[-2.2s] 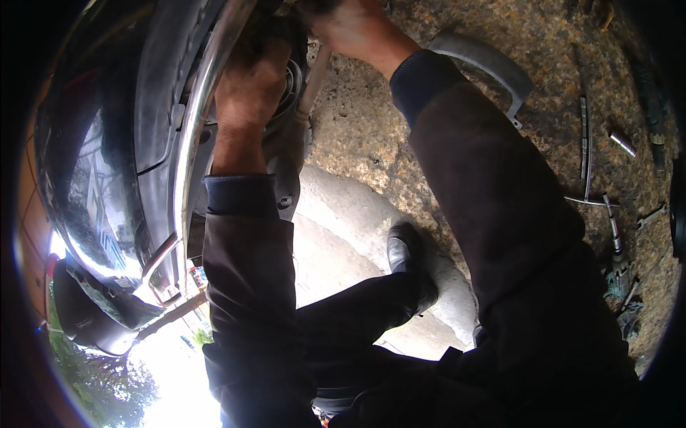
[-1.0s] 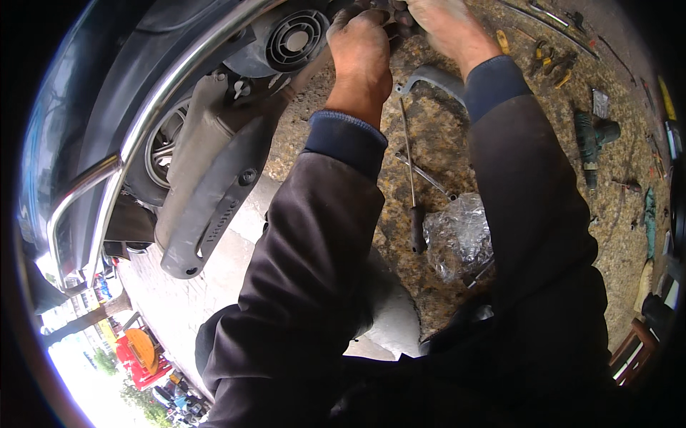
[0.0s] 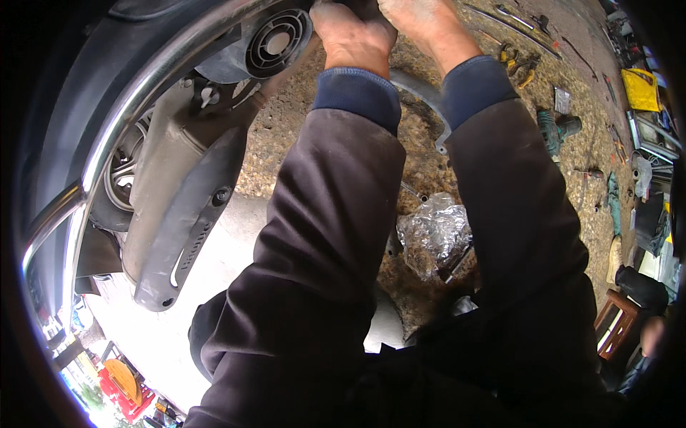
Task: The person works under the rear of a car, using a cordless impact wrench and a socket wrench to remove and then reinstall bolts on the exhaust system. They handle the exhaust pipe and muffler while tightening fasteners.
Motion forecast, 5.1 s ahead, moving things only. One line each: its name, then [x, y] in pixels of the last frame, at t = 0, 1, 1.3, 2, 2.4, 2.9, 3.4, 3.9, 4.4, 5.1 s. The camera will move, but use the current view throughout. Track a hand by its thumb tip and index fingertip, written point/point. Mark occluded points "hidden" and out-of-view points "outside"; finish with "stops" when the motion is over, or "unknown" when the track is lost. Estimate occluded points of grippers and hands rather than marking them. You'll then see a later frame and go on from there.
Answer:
left hand: outside outside outside outside outside [323, 7]/[333, 1] outside outside/[307, 2] outside/[314, 2] [316, 3]/outside
right hand: outside outside [316, 0]/outside [351, 17]/outside [334, 0]/[337, 4] outside outside outside outside/[317, 23] outside/[326, 20]

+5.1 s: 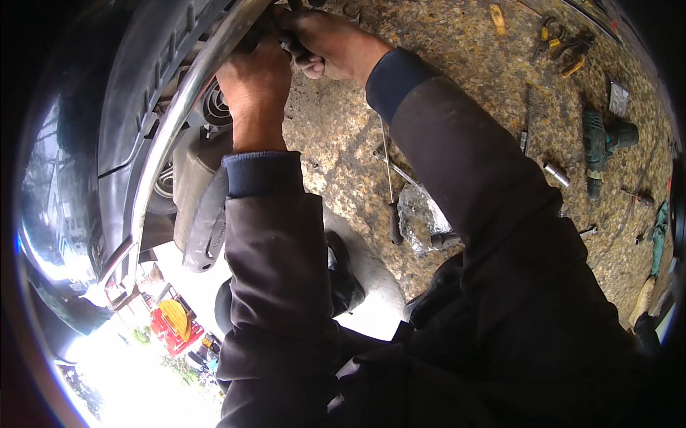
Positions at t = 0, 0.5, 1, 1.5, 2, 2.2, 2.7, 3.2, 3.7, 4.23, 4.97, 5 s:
small metal clamp bracket: hidden hidden hidden hidden hidden hidden [278, 53] [280, 48] [284, 47] [274, 50] [268, 38] [267, 37]
black rubber hose with metal fitting: [294, 45] [301, 45] [313, 49] [306, 42] [303, 42] [305, 43] [309, 40] [320, 46] [321, 39] [318, 42] hidden hidden
left hand: [267, 29]/[266, 20] [268, 21]/[263, 24] [276, 26]/[267, 33] [294, 35]/[282, 43] [284, 43]/[273, 42] [282, 41]/[278, 53] [267, 58]/[262, 68] [274, 51]/[270, 67] [263, 57]/[280, 49] [258, 42]/[262, 32] [266, 42]/[281, 33] [265, 43]/[280, 33]
right hand: [277, 19]/[284, 42] [275, 19]/[283, 37] [272, 20]/[278, 43] [269, 20]/[272, 41] [282, 15]/[286, 38] [281, 17]/[285, 42] [278, 16]/[291, 41] [286, 19]/[265, 30] [291, 20]/[283, 30] [279, 20]/[259, 23] stops

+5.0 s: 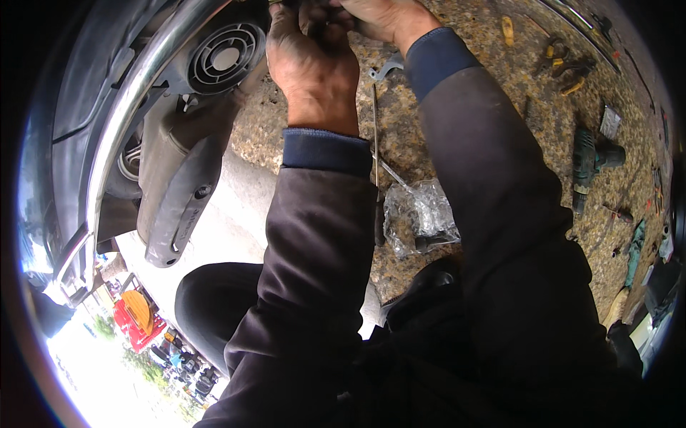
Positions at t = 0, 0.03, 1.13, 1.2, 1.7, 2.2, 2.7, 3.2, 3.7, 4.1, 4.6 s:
small metal clamp bracket: [277, 3] [276, 2] outside outside [252, 4] [253, 5] [245, 13] [246, 14] [249, 9] [252, 5] [256, 0]
black rubber hose with metal fitting: hidden hidden hidden hidden [297, 6] outside [292, 2] outside [268, 4] [276, 5] outside
left hand: [273, 8]/outside [272, 8]/outside [264, 3]/outside [266, 3]/outside [296, 7]/outside [312, 20]/[299, 11] [263, 1]/outside [263, 3]/[261, 3] [260, 14]/[262, 14] [271, 15]/[269, 22] outside/[275, 15]
right hand: outside outside outside outside outside [287, 4]/[290, 8] [276, 4]/[291, 0] outside [298, 11]/[289, 4] [295, 6]/outside [299, 8]/[287, 2]

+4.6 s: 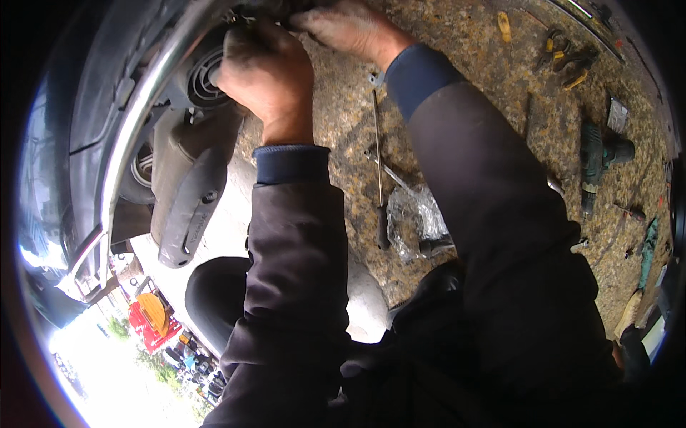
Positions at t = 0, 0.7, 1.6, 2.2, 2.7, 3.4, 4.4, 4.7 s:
small metal clamp bracket: [244, 19] hidden hidden hidden [262, 25] [263, 24] [234, 16] [234, 19]
left hand: [261, 17]/[265, 31] [272, 16]/[278, 21] [287, 23]/[278, 28] [285, 23]/[286, 29] [281, 22]/[285, 28] [271, 24]/[278, 19] [273, 30]/[257, 22] [281, 41]/[264, 30]
right hand: [289, 22]/[278, 17] outside/[271, 3] [270, 8]/[274, 14] [268, 11]/outside [274, 16]/[273, 12] [279, 19]/outside [270, 13]/[277, 8] [245, 17]/outside

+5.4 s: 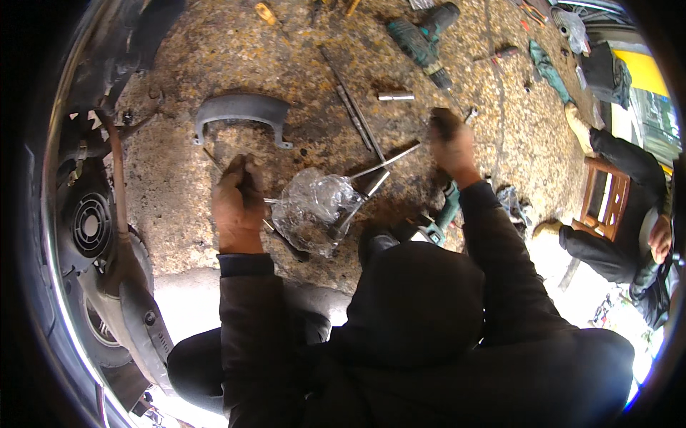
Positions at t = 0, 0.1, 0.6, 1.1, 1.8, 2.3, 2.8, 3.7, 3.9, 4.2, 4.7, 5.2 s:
green cordless impact wrench: [447, 203] [447, 203] [447, 203] [447, 203] [455, 165] [323, 205] [173, 341] [110, 319] [105, 321] [102, 317] [102, 317] [99, 310]
left hand: [233, 169]/[239, 156] [226, 164]/[235, 156] [238, 165]/[243, 159] [323, 158]/[329, 163] [226, 145]/[236, 145] [124, 184]/[128, 180] [99, 187]/[102, 188] [82, 160]/[80, 152] [86, 156]/[81, 153] [85, 156]/[77, 158] [82, 159]/[76, 142] [92, 146]/[87, 138]
right hand: [431, 121]/[431, 113] [461, 131]/[462, 125] [398, 151]/[401, 147] [344, 173]/[355, 166] [453, 176]/[446, 175] [352, 181]/[342, 167] [262, 210]/[260, 200] [196, 194]/[184, 176] [195, 198]/[183, 180] [188, 202]/[180, 186] [177, 204]/[172, 192] [172, 204]/[172, 193]

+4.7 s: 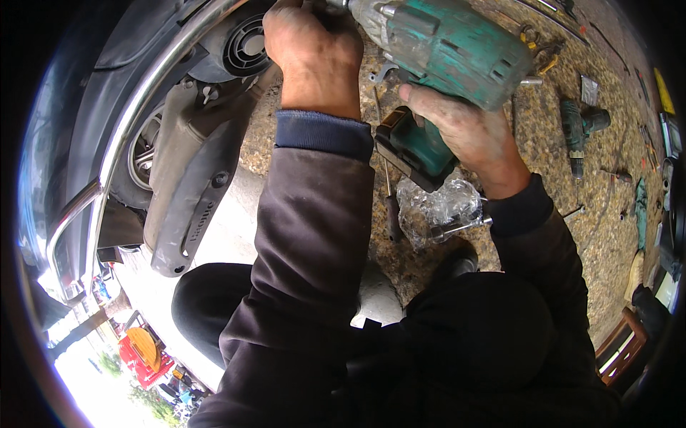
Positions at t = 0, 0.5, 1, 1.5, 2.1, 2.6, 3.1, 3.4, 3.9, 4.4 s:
green cordless impact wrench: [448, 51] [446, 47] [447, 49] [442, 56] [435, 66] [424, 81] [423, 85] [421, 90] [412, 81] [403, 92]
left hand: outside outside outside [284, 6]/outside outside outside outside stops
right hand: [403, 96]/[403, 84] [405, 91]/[410, 84] [411, 101]/[411, 80] [409, 107]/[407, 88] [403, 118]/[402, 94] [396, 125]/[390, 106] [400, 134]/[392, 108] [395, 143]/[391, 110] [385, 137]/[403, 72] [382, 127]/[397, 66]

